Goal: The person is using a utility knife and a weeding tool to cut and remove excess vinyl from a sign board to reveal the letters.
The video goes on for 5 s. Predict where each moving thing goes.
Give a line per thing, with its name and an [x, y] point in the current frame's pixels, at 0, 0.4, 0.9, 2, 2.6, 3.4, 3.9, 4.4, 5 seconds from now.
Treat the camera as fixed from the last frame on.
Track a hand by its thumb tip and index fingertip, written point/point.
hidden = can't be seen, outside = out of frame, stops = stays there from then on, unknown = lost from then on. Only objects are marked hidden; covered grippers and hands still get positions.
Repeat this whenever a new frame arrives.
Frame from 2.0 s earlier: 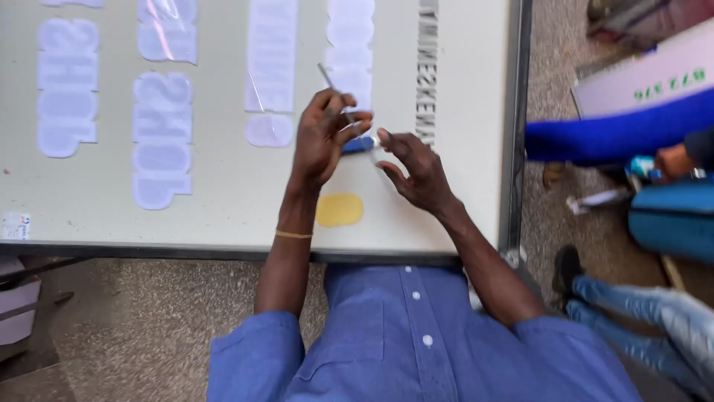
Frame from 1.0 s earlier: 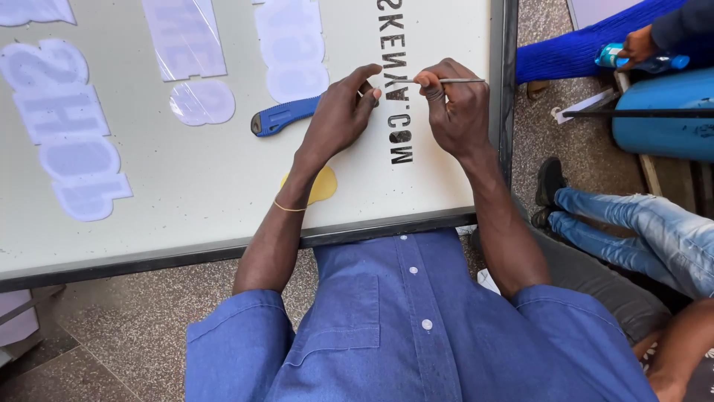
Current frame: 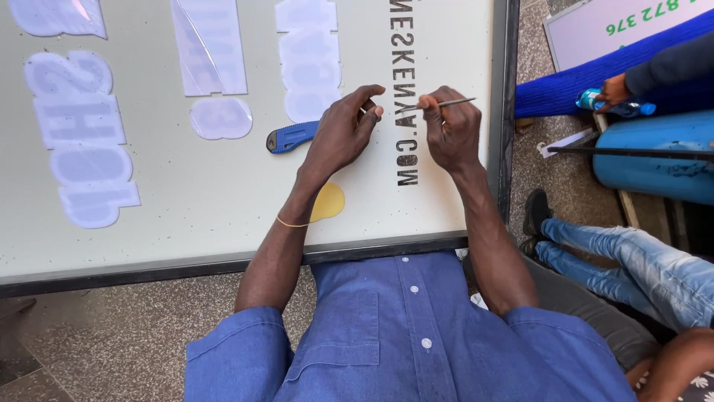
thin metal weeding tool: [436, 105] [483, 108] [437, 104] [426, 102] [450, 95] [436, 100] [463, 110] [443, 105] [432, 105]
left hand: [380, 109]/[382, 92] [380, 110]/[383, 95] [376, 108]/[381, 93] [379, 107]/[382, 93] [379, 105]/[382, 95] [378, 109]/[381, 96] [378, 108]/[381, 95] [384, 114]/[387, 100] [396, 120]/[404, 106]
right hand: [425, 96]/[420, 110] [474, 98]/[445, 113] [428, 96]/[422, 111] [414, 100]/[402, 114] [444, 87]/[430, 106] [432, 92]/[425, 106] [477, 108]/[457, 110] [436, 98]/[428, 112] [422, 96]/[416, 112]

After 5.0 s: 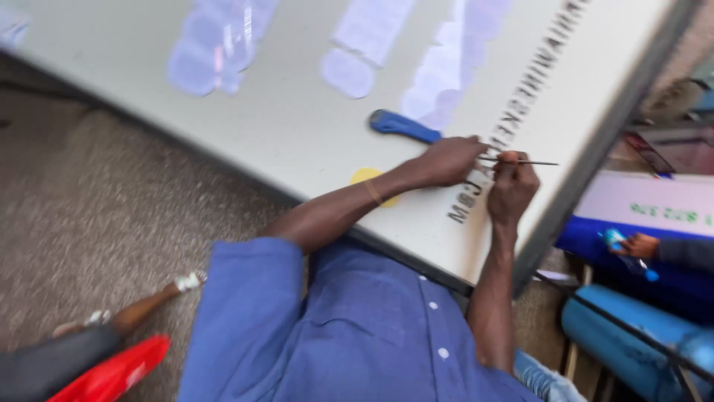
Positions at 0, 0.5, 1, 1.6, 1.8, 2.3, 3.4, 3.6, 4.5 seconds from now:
thin metal weeding tool: [517, 162] [606, 205] [459, 202] [273, 218] [223, 189] [227, 162] [262, 180] [306, 221] [401, 259]
left hand: [476, 162]/[487, 154] [480, 154]/[495, 136] [395, 159]/[405, 116] [231, 94]/[258, 103] [197, 65]/[245, 90] [149, 33]/[199, 51] [174, 26]/[255, 60] [224, 104]/[293, 119] [338, 211]/[365, 192]
right hand: [513, 151]/[499, 162] [618, 204]/[594, 193] [461, 204]/[448, 199] [262, 230]/[263, 204] [195, 208]/[210, 184] [213, 164]/[213, 151] [246, 213]/[281, 175] [290, 247]/[329, 214] [393, 259]/[412, 250]

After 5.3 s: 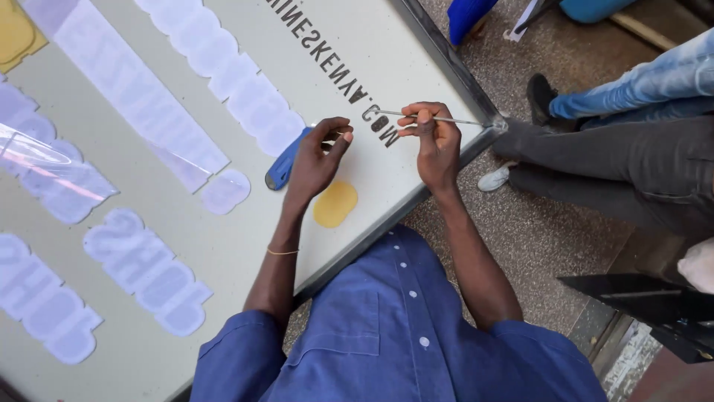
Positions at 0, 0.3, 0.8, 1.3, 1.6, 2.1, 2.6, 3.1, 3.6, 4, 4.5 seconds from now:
thin metal weeding tool: [430, 117] [400, 73] [397, 50] [384, 62] [366, 72] [371, 60] [370, 52] [368, 47] [361, 53] [372, 40] [368, 47]
left hand: [352, 133]/[348, 121] [350, 107]/[341, 88] [346, 104]/[340, 93] [350, 104]/[339, 91] [350, 103]/[338, 91] [347, 107]/[331, 87] [345, 109]/[321, 79] [347, 107]/[322, 79] [344, 103]/[325, 83] [341, 91]/[305, 72] [338, 92]/[308, 75]
right hand: [425, 111]/[409, 109] [399, 66]/[383, 75] [392, 43]/[381, 60] [376, 55]/[374, 66] [354, 73]/[352, 80] [355, 62]/[355, 79] [353, 55]/[355, 67] [354, 46]/[353, 66] [350, 49]/[351, 65] [356, 39]/[350, 54] [349, 45]/[345, 63]

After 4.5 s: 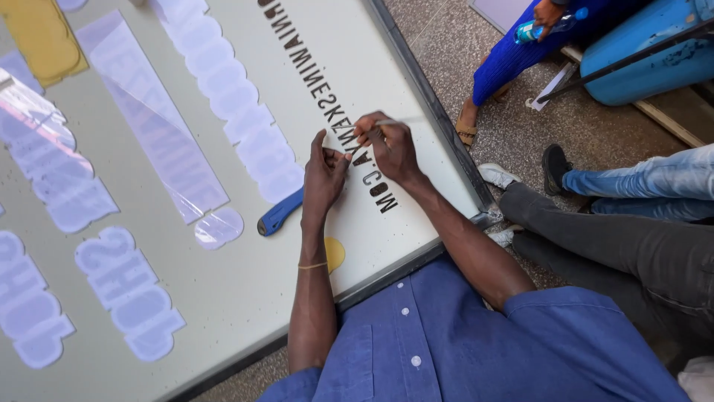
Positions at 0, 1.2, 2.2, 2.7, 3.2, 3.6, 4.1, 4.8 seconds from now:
thin metal weeding tool: [382, 123] [361, 115] [351, 106] [350, 110] [358, 112] [365, 108] [364, 98] [352, 122]
left hand: [349, 153]/[324, 132] [345, 156]/[309, 128] [347, 156]/[308, 125] [346, 157]/[317, 126] [343, 160]/[341, 142] [338, 160]/[339, 157] [342, 165]/[329, 142] [341, 164]/[326, 135]
right hand: [364, 120]/[358, 133] [350, 111]/[355, 124] [338, 111]/[346, 122] [336, 114]/[338, 125] [344, 115]/[345, 126] [350, 112]/[353, 127] [352, 99]/[357, 116] [338, 126]/[352, 135]

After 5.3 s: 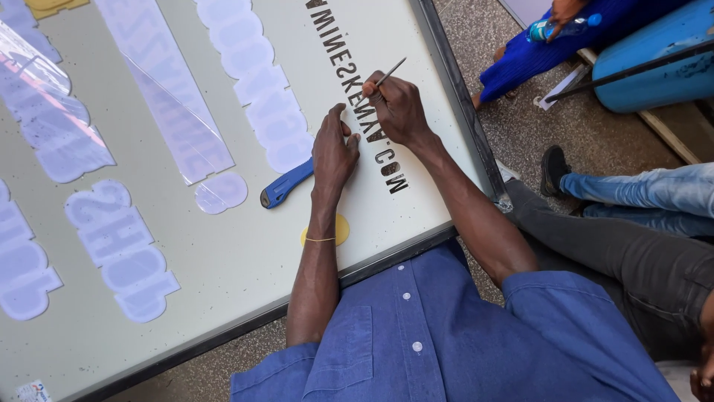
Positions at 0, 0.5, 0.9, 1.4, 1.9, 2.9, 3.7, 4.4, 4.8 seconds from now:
thin metal weeding tool: [379, 83] [385, 87] [384, 101] [382, 101] [399, 89] [389, 110] [403, 100] [403, 101] [389, 102]
left hand: [353, 138]/[343, 106] [354, 136]/[352, 108] [357, 132]/[362, 110] [351, 131]/[360, 114] [354, 123]/[349, 124] [357, 121]/[366, 116] [352, 124]/[359, 114] [341, 137]/[339, 108] [336, 136]/[334, 116]
right hand: [365, 81]/[367, 98] [372, 86]/[375, 101] [370, 99]/[371, 111] [373, 103]/[367, 111] [384, 89]/[384, 102] [372, 109]/[376, 113] [389, 95]/[385, 104] [393, 99]/[377, 100] [382, 99]/[373, 109]

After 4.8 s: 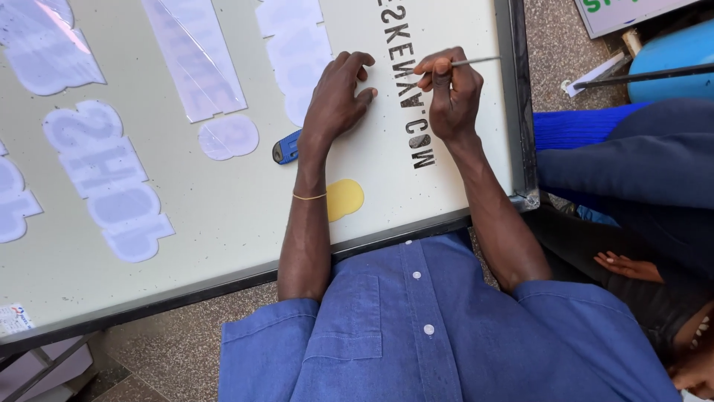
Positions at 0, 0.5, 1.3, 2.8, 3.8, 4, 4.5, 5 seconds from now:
thin metal weeding tool: [448, 65] [441, 59] [475, 69] [443, 73] [446, 58] [444, 55] [468, 60] [440, 39]
right hand: [443, 60]/[424, 70] [433, 53]/[418, 67] [468, 62]/[444, 69] [439, 65]/[421, 75] [443, 52]/[423, 68] [435, 50]/[418, 67] [470, 53]/[444, 62] [423, 37]/[409, 56]

